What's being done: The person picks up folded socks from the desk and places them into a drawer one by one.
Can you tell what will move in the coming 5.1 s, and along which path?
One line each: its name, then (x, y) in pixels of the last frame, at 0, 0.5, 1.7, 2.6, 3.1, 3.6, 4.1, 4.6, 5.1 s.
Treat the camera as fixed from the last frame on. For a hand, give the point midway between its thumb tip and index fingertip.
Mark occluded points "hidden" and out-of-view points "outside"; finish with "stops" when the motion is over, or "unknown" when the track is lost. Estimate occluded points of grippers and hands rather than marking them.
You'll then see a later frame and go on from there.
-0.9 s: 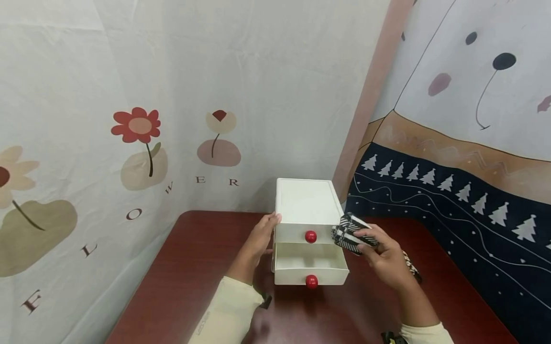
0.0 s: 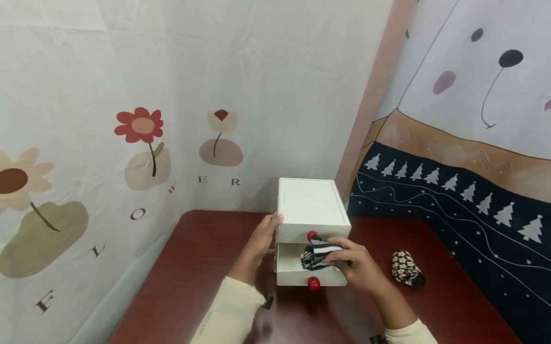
black and white striped folded socks: (320, 255) (317, 257) (308, 260) (312, 261) (313, 258) (313, 258) (313, 258) hidden hidden
white drawer with red knob: (313, 272) (313, 272) (313, 272) (313, 272) (313, 272) (313, 275) (312, 265) (309, 257) (308, 252)
right hand: (319, 265) (317, 268) (304, 268) (317, 261) (310, 267) (307, 288) (305, 278) (304, 266) (304, 261)

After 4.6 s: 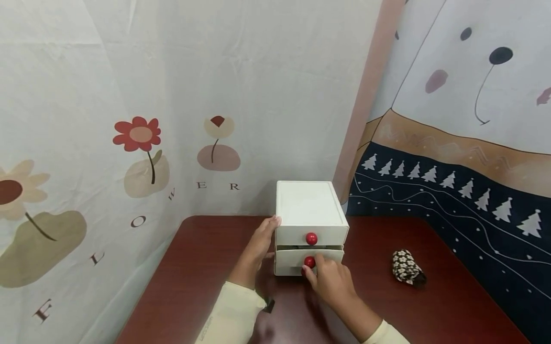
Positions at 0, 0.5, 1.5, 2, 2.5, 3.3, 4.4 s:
white drawer with red knob: hidden (299, 269) (302, 268) (303, 269) (307, 277) (309, 292) (311, 296)
right hand: (304, 268) (303, 263) (300, 276) (300, 276) (303, 291) (305, 310) (361, 288)

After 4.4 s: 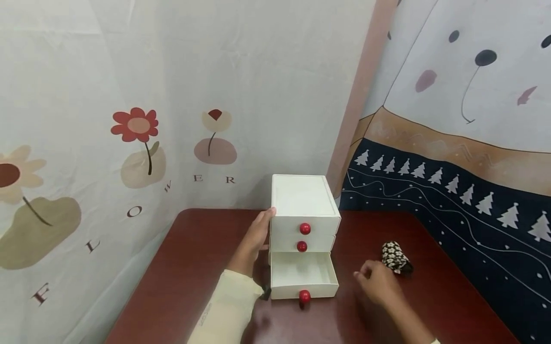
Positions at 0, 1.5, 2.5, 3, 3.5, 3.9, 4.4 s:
dark floral folded socks: (395, 258) (391, 249) (381, 261) (372, 261) (352, 267) (327, 268) (312, 268)
right hand: (351, 276) (377, 257) (371, 261) (362, 265) (343, 278) (323, 282) (308, 281)

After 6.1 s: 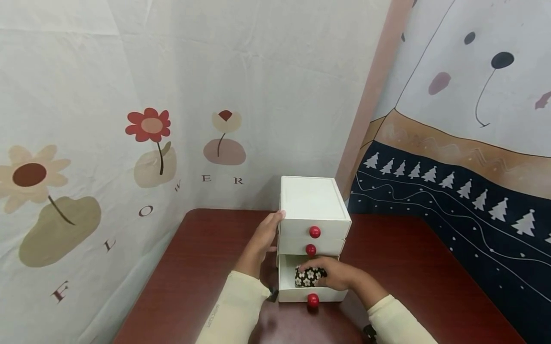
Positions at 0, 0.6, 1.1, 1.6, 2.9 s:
white drawer with red knob: (312, 290) (312, 290) (312, 289) (311, 283) (305, 261)
right hand: (299, 280) (308, 274) (302, 306) (303, 301) (299, 272)

